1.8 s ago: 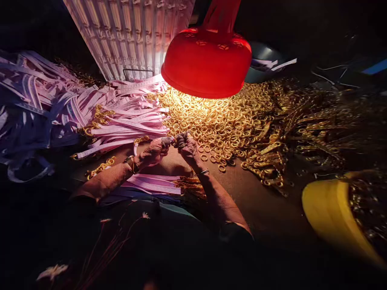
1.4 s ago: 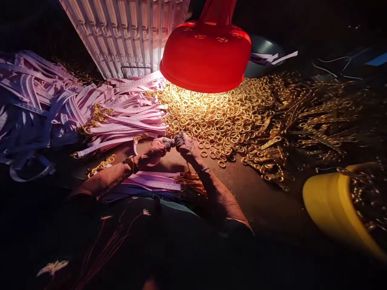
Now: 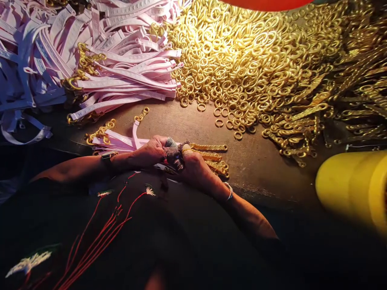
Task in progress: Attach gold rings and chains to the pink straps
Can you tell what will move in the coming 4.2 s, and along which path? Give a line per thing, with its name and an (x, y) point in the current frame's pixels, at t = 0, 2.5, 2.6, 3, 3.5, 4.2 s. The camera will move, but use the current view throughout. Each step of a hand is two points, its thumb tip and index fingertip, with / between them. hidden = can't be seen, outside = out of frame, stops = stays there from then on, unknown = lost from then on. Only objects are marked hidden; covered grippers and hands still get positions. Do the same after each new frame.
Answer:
pink strap: hidden (177, 95) (170, 108) (159, 108) (158, 106) (174, 107)
left hand: (188, 158)/(176, 157) (168, 103)/(163, 102) (172, 119)/(166, 120) (171, 108)/(168, 107) (172, 107)/(170, 104) (183, 109)/(183, 109)
right hand: (162, 165)/(177, 159) (186, 108)/(184, 107) (174, 104)/(173, 108) (203, 54)/(201, 57) (210, 46)/(206, 49) (187, 109)/(179, 105)

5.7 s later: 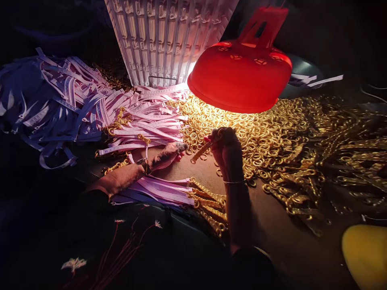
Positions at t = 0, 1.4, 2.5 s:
pink strap: (180, 151) (179, 156) (161, 206)
gold chain link bar: (202, 151) (197, 165) (201, 194)
left hand: (187, 147)/(186, 147) (189, 157)/(181, 160) (182, 198)/(173, 195)
right hand: (223, 128)/(213, 132) (187, 152)/(187, 157) (168, 201)/(176, 202)

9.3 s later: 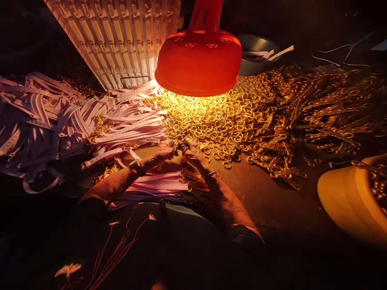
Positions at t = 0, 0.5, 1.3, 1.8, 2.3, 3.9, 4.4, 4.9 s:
pink strap: (171, 148) (166, 147) (166, 147) (167, 148) (169, 168) (158, 176) (152, 177) (152, 177)
gold chain link bar: hidden (183, 159) (189, 159) (191, 165) hidden (197, 182) (198, 180) hidden
left hand: (179, 152)/(176, 151) (174, 148)/(169, 151) (175, 143)/(169, 146) (177, 149)/(171, 149) (173, 163)/(165, 167) (139, 175)/(135, 175) (149, 141)/(151, 139) (152, 126)/(153, 128)
right hand: (184, 145)/(181, 147) (174, 141)/(177, 144) stops

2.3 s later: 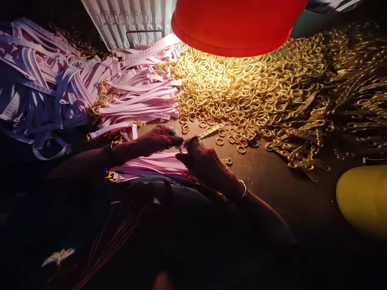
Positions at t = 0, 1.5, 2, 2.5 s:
pink strap: (180, 147) (166, 154) (160, 155) (160, 155)
left hand: (186, 142)/(176, 145) (146, 152)/(142, 151) (158, 116)/(160, 115) (162, 98)/(164, 101)

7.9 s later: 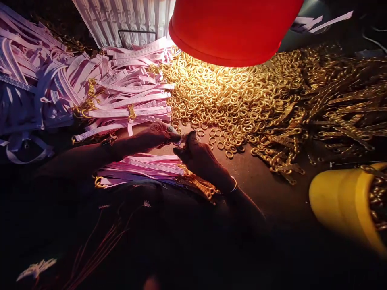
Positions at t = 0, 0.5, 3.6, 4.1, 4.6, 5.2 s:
pink strap: (178, 141) (161, 183) hidden hidden hidden hidden
pink strap: hidden hidden (154, 129) (153, 128) (170, 144) (166, 128)
gold chain link bar: (192, 153) (195, 169) hidden hidden hidden hidden
small gold ring: hidden hidden hidden (194, 94) (180, 140) (174, 129)
left hand: (181, 139)/(172, 143) (174, 176)/(169, 180) (163, 129)/(162, 132) (165, 129)/(166, 133) (168, 143)/(175, 135) (174, 133)/(168, 136)
right hand: (173, 149)/(179, 143) (166, 177)/(174, 178) unknown

